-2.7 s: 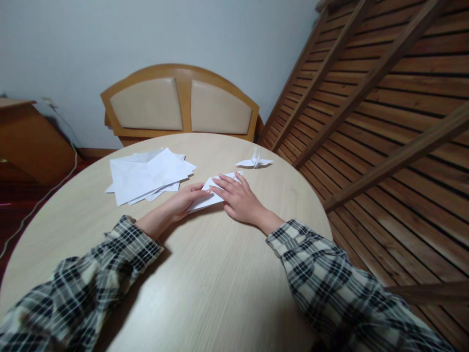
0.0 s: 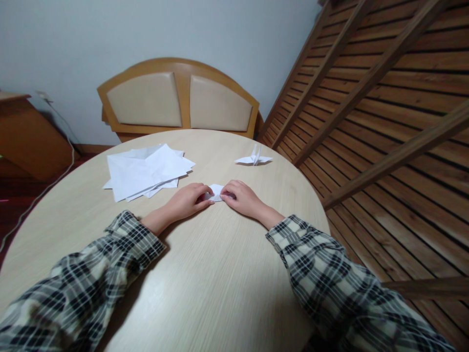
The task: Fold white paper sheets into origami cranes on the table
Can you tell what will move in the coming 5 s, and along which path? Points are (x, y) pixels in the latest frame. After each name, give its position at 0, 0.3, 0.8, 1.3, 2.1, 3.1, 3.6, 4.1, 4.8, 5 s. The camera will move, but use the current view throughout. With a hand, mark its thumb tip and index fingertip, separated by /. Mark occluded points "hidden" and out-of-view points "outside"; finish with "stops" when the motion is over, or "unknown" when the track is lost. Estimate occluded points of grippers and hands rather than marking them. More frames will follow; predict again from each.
left hand: (213, 202)/(210, 199) (213, 200)/(209, 200) (213, 198)/(209, 198) (214, 197)/(209, 197) (214, 197)/(208, 197) (209, 199)/(214, 198) (210, 198)/(213, 197) (205, 193)/(205, 195) (210, 198)/(208, 191) (209, 196)/(208, 196)

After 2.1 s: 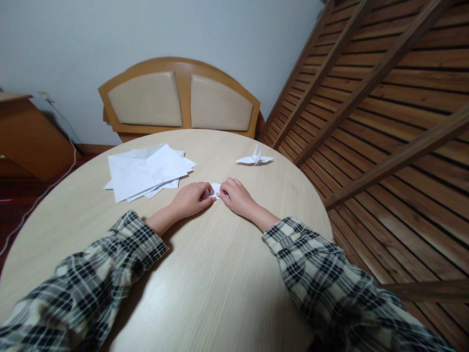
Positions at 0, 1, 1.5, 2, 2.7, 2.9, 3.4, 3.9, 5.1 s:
left hand: (215, 198)/(209, 198) (210, 200)/(215, 199) (211, 198)/(214, 198) (206, 194)/(206, 195) (211, 199)/(209, 192) (210, 197)/(209, 197) (203, 195)/(212, 196) (207, 199)/(218, 196) (211, 198)/(219, 196)
right hand: (219, 193)/(221, 196) (231, 195)/(222, 194) (230, 192)/(220, 191) (228, 193)/(221, 194) (230, 196)/(219, 194) (229, 195)/(220, 194) (225, 199)/(221, 197) (221, 204)/(223, 201) (227, 195)/(220, 196)

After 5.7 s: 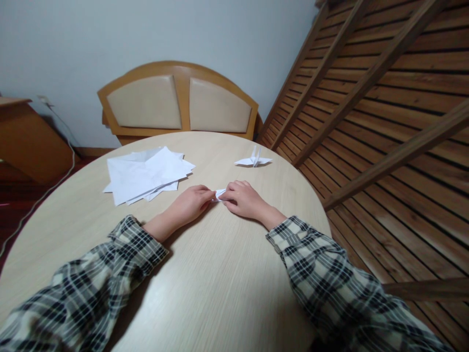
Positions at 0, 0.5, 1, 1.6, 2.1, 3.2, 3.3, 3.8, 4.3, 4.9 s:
partly folded white paper crane: (219, 196) (219, 195) (218, 195) (220, 196) (220, 197) (218, 198) (217, 197) (214, 183) (210, 195) (210, 192)
left hand: (212, 201)/(217, 201) (211, 201)/(215, 199) (214, 201)/(215, 200) (215, 202)/(216, 201) (215, 202)/(214, 205) (214, 196)/(213, 197) (212, 194)/(211, 198) (209, 185)/(208, 194) (215, 191)/(214, 197) unknown
right hand: (224, 201)/(221, 201) (222, 192)/(221, 190) (220, 192)/(220, 192) (221, 192)/(221, 193) (222, 193)/(220, 195) (217, 194)/(218, 196) (217, 192)/(217, 194) (221, 192)/(212, 184) (219, 193)/(215, 191) (220, 193)/(215, 193)

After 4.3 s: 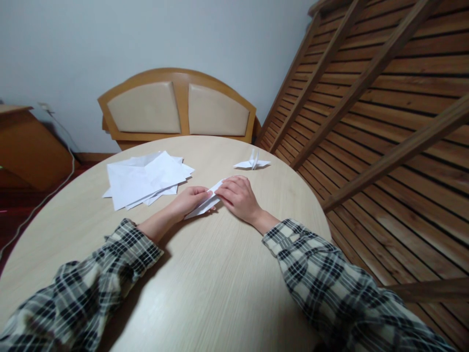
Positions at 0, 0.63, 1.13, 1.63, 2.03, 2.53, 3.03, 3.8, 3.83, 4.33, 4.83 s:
partly folded white paper crane: (210, 198) (210, 195) (209, 188) (212, 197) (215, 202) (214, 203) (215, 205) (215, 207) (215, 207) (214, 210) (211, 214)
right hand: (219, 196)/(214, 194) (220, 197)/(215, 197) (220, 186)/(224, 186) (214, 187)/(217, 195) (214, 189)/(219, 195) (213, 191)/(216, 198) (214, 186)/(218, 197) (216, 185)/(219, 195) (216, 185)/(220, 195) (218, 184)/(222, 194) (222, 181)/(226, 192)

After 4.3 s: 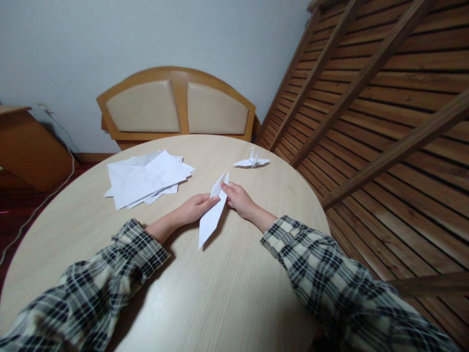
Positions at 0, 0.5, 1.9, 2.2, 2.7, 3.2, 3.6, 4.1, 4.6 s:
partly folded white paper crane: (214, 208) (211, 212) (213, 216) stops
right hand: (218, 182)/(222, 192) (222, 180)/(226, 191) (212, 195)/(216, 201) (214, 192)/(218, 202) (218, 184)/(222, 200) (215, 187)/(221, 200) (220, 181)/(224, 198) (221, 180)/(225, 195) (225, 176)/(228, 192)

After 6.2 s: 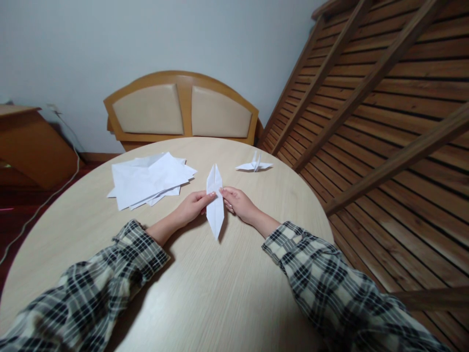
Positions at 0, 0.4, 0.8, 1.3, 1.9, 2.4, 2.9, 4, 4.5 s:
left hand: (218, 196)/(212, 207) (216, 193)/(212, 205) (217, 194)/(216, 202) (213, 191)/(211, 199) (211, 190)/(209, 197) (213, 193)/(212, 197) (213, 192)/(215, 197) (214, 195)/(216, 201) (217, 193)/(217, 201)
right hand: (218, 189)/(222, 200) (217, 192)/(222, 202) (217, 193)/(222, 203) (217, 193)/(222, 204) (216, 202)/(222, 195) (218, 204)/(213, 199) (214, 198)/(217, 200) stops

